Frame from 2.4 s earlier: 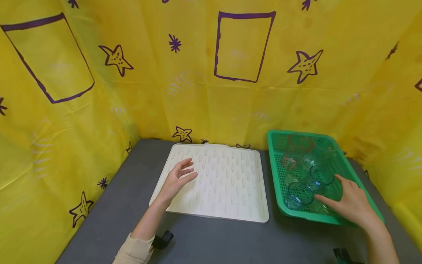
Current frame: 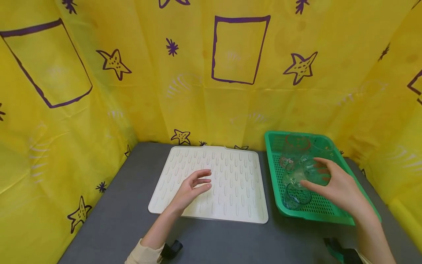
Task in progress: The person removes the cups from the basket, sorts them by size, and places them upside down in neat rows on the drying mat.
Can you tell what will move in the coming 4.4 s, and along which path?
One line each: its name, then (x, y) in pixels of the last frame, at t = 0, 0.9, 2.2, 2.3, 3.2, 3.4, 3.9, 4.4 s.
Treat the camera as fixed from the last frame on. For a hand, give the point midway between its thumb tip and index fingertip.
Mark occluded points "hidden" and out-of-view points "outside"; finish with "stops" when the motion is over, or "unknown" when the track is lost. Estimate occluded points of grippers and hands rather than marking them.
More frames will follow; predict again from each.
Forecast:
small green glass cup: (309, 176) (267, 179) (243, 187) (243, 187) (238, 184) (237, 184) (241, 190) (241, 193)
left hand: (208, 179) (226, 183) (239, 191) (239, 190) (233, 184) (233, 184) (230, 183) (232, 189)
right hand: (308, 170) (262, 174) (235, 186) (235, 185) (238, 187) (237, 188) (238, 193) (236, 196)

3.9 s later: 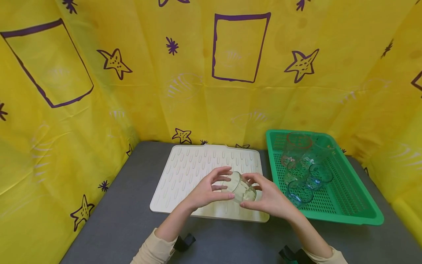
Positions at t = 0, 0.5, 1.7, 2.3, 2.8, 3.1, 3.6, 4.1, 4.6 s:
small green glass cup: (241, 188) (242, 192) (237, 184) (225, 173) (211, 160) (203, 154) (193, 153) (190, 153) (189, 153)
left hand: (231, 182) (233, 188) (224, 181) (189, 180) (162, 186) stops
right hand: (239, 192) (237, 195) (236, 184) (224, 171) (210, 159) (203, 154) (191, 150) (186, 150) (185, 151)

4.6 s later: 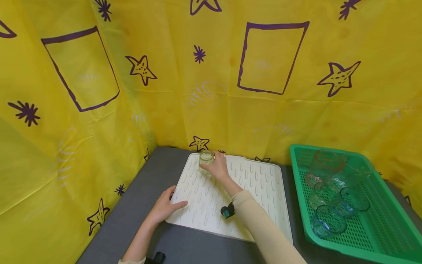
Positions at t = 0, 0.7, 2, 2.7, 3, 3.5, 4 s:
right hand: (203, 159) (217, 161) (322, 185) (341, 210) (337, 218) stops

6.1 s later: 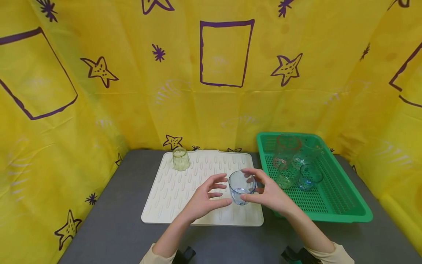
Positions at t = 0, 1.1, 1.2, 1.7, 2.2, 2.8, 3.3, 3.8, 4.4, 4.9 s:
blue glass cup: (242, 187) (233, 189) (233, 188) (234, 188) (236, 194) (233, 192) (229, 185) (224, 185) (215, 168) (209, 161)
left hand: (227, 188) (227, 187) (226, 187) (225, 188) (223, 188) (221, 189) (216, 183) (211, 183) (166, 181) (150, 189)
right hand: (240, 184) (236, 187) (237, 188) (236, 191) (235, 195) (233, 190) (231, 186) (226, 184) (217, 167) (209, 160)

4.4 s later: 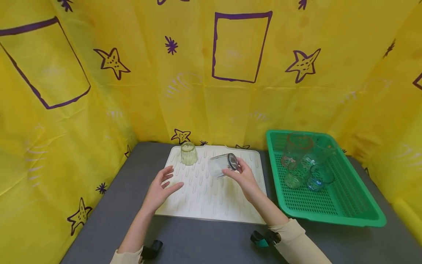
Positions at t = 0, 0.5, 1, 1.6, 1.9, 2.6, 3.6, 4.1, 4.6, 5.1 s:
blue glass cup: (224, 165) (217, 157) (214, 156) stops
left hand: (175, 176) (158, 182) (159, 185) (160, 185) stops
right hand: (225, 164) (218, 156) (213, 153) (209, 154) (208, 154) (207, 154) (221, 153) (250, 153) (287, 157) (311, 162)

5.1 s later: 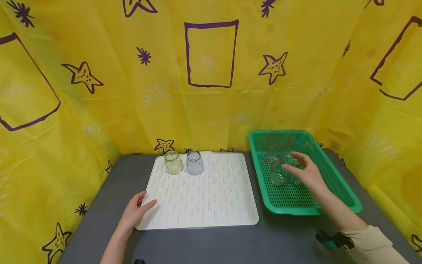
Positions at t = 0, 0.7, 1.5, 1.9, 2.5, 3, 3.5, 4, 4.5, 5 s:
blue glass cup: (299, 174) (299, 174) (301, 173) (304, 169) (304, 160) (277, 162) (248, 170) (230, 182) (226, 186) (223, 185)
left hand: (147, 198) (146, 198) (147, 198) (151, 195) (171, 186) (189, 186) (206, 186) (218, 186) stops
right hand: (288, 159) (303, 165) (302, 171) (305, 165) (304, 155) (277, 155) (245, 166) (226, 178) (221, 184) (224, 182)

